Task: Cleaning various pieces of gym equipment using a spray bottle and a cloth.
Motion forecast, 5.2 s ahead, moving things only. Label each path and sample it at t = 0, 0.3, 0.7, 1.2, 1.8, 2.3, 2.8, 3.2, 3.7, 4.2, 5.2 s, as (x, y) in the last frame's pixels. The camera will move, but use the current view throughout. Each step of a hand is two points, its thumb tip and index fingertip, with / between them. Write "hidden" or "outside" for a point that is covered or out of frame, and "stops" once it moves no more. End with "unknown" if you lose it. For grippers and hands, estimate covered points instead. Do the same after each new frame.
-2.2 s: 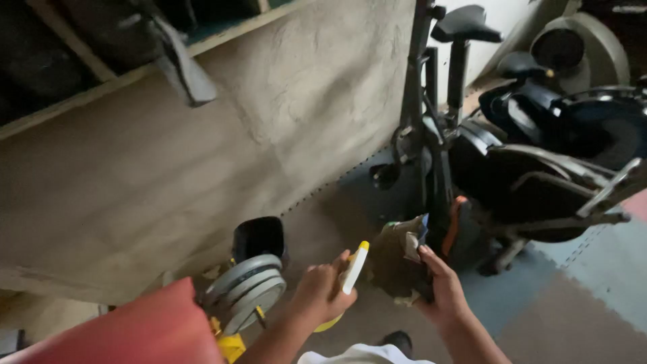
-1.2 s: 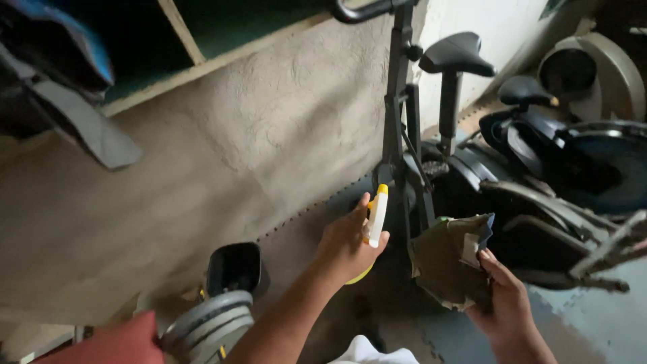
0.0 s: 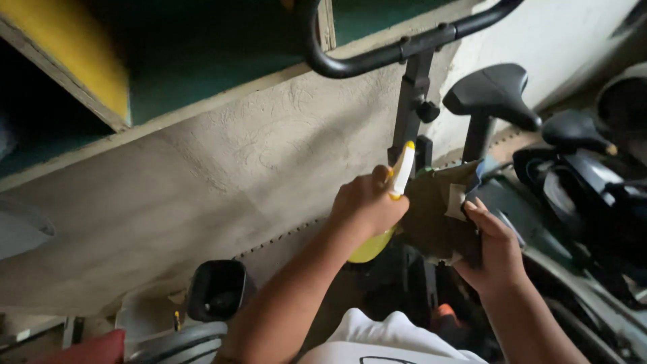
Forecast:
yellow spray bottle: (383, 209) (404, 200) (384, 193) (373, 172) (377, 160) (376, 151) (376, 154) (383, 146) (384, 152) (386, 149) (381, 147)
dark patchwork cleaning cloth: (443, 212) (468, 183) (453, 86) (393, 87) (413, 80) (416, 109) (443, 90) (412, 94) (421, 115) (411, 96) (473, 53)
left hand: (401, 201)/(383, 180) (420, 193)/(404, 160) (398, 181)/(377, 148) (382, 163)/(369, 138) (387, 152)/(381, 125) (387, 142)/(379, 113) (391, 147)/(377, 115) (393, 139)/(383, 106) (393, 145)/(387, 112) (395, 141)/(386, 108) (392, 139)/(382, 106)
right hand: (470, 206)/(451, 194) (490, 169)/(479, 156) (452, 88)/(459, 67) (377, 106)/(409, 75) (393, 99)/(405, 102) (395, 144)/(389, 117) (461, 102)/(457, 81) (403, 117)/(421, 92) (404, 107)/(413, 121) (411, 113)/(419, 92) (465, 55)/(473, 43)

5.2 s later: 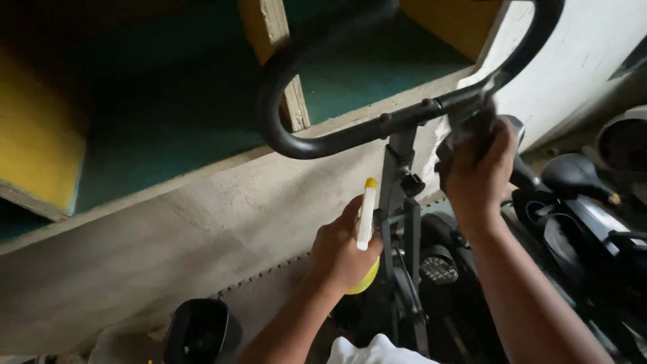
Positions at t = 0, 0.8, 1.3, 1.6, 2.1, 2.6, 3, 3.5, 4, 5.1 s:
yellow spray bottle: (364, 242) (280, 237) (271, 236) (278, 237) (261, 241) (269, 241) (277, 241) (282, 237) (304, 240) (368, 238)
dark patchwork cleaning cloth: (471, 133) (315, 140) (336, 138) (335, 139) (268, 54) (331, 146) (345, 159) (323, 144) (413, 97) (466, 141)
left hand: (376, 232)/(365, 191) (291, 225)/(265, 187) (279, 224)/(253, 183) (287, 225)/(263, 198) (268, 230)/(244, 194) (279, 230)/(253, 191) (286, 228)/(260, 193) (293, 225)/(267, 188) (314, 227)/(295, 185) (383, 228)/(370, 201)
right hand: (462, 135)/(471, 122) (306, 167)/(296, 130) (344, 163)/(321, 133) (340, 167)/(327, 137) (252, 95)/(240, 44) (337, 179)/(306, 181) (341, 189)/(329, 163) (328, 165)/(306, 147) (403, 113)/(403, 96) (477, 147)/(475, 129)

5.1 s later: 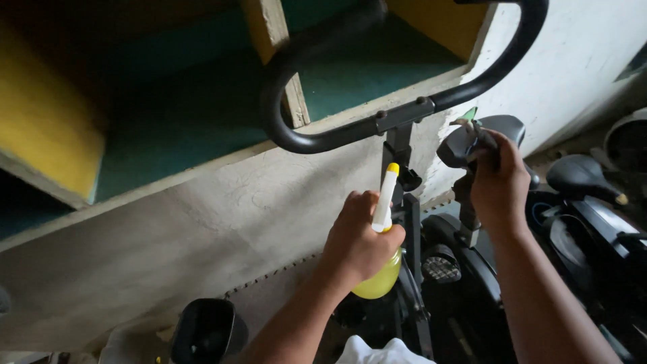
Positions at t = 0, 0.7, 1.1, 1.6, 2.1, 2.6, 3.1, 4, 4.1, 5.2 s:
yellow spray bottle: (380, 237) (391, 244) (390, 242) (388, 234) (369, 234) (372, 237) (386, 247) (444, 219) (444, 208) (480, 131)
dark patchwork cleaning cloth: (475, 147) (477, 148) (471, 150) (472, 135) (395, 119) (437, 112) (412, 172) (519, 96) (529, 81) (571, 70)
left hand: (395, 227)/(382, 202) (408, 242)/(404, 217) (409, 238)/(400, 205) (404, 226)/(389, 188) (387, 227)/(375, 187) (385, 228)/(375, 192) (401, 238)/(395, 197) (477, 203)/(460, 169) (479, 195)/(463, 163) (517, 106)/(497, 91)
right hand: (486, 152)/(483, 135) (485, 157)/(485, 139) (481, 161)/(480, 144) (475, 151)/(481, 127) (393, 150)/(386, 120) (419, 143)/(434, 106) (424, 193)/(403, 168) (552, 113)/(540, 84) (553, 109)/(544, 77) (586, 76)/(588, 50)

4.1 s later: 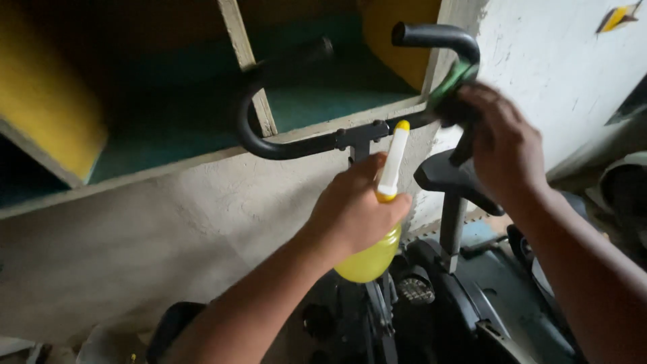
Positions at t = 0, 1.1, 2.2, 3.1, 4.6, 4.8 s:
yellow spray bottle: (379, 209) (417, 143) (372, 195) (360, 211) (322, 255) (316, 256)
dark patchwork cleaning cloth: (454, 99) (507, 92) (475, 73) (494, 90) (392, 170) (371, 185)
left hand: (406, 197)/(396, 170) (444, 120)/(432, 108) (393, 177)/(384, 152) (380, 201)/(374, 177) (332, 245)/(327, 219) (328, 246)/(320, 218)
right hand: (477, 124)/(464, 95) (519, 96)/(518, 74) (473, 80)/(504, 45) (480, 108)/(489, 94) (403, 155)/(400, 152) (381, 169)/(373, 173)

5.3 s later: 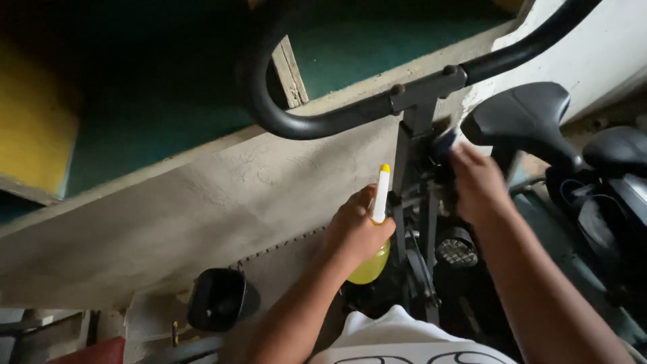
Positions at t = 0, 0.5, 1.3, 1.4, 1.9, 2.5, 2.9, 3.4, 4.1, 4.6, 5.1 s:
yellow spray bottle: (374, 229) (378, 233) (355, 236) (361, 234) (382, 230) (388, 234) (390, 236) (373, 240) (382, 249) (393, 259) (400, 270)
dark patchwork cleaning cloth: (442, 152) (532, 116) (405, 169) (406, 168) (441, 176) (444, 178) (428, 187) (443, 195) (465, 219) (434, 193) (443, 258)
left hand: (387, 218)/(380, 189) (389, 227)/(378, 202) (366, 226)/(358, 202) (372, 223)/(367, 197) (394, 221)/(388, 196) (400, 223)/(394, 200) (403, 227)/(397, 204) (385, 230)/(379, 205) (397, 242)/(393, 218) (407, 253)/(403, 229) (415, 265)/(410, 241)
right hand: (454, 147)/(445, 142) (510, 141)/(520, 121) (397, 203)/(381, 177) (396, 204)/(383, 180) (430, 208)/(411, 189) (422, 199)/(429, 177) (415, 214)/(411, 187) (448, 210)/(449, 195) (476, 240)/(477, 221) (436, 228)/(438, 198) (452, 275)/(452, 253)

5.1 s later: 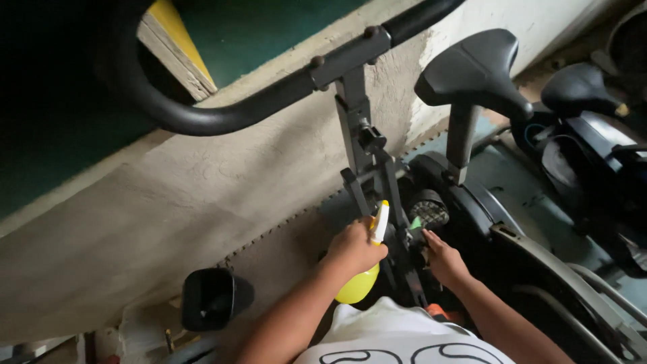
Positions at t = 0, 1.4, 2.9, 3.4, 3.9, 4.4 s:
yellow spray bottle: (368, 256) (349, 260) (355, 260) (353, 263) (358, 267) (354, 287)
dark patchwork cleaning cloth: (417, 235) (394, 233) (403, 190) (378, 164) (373, 169) (401, 214)
left hand: (382, 248)/(375, 225) (361, 251)/(354, 231) (368, 253)/(362, 230) (368, 260)/(357, 228) (369, 260)/(360, 238) (363, 274)/(355, 252)
right hand: (427, 250)/(424, 229) (402, 257)/(395, 233) (406, 177)/(400, 179) (374, 165)/(375, 163) (390, 189)/(377, 168) (408, 224)/(411, 203)

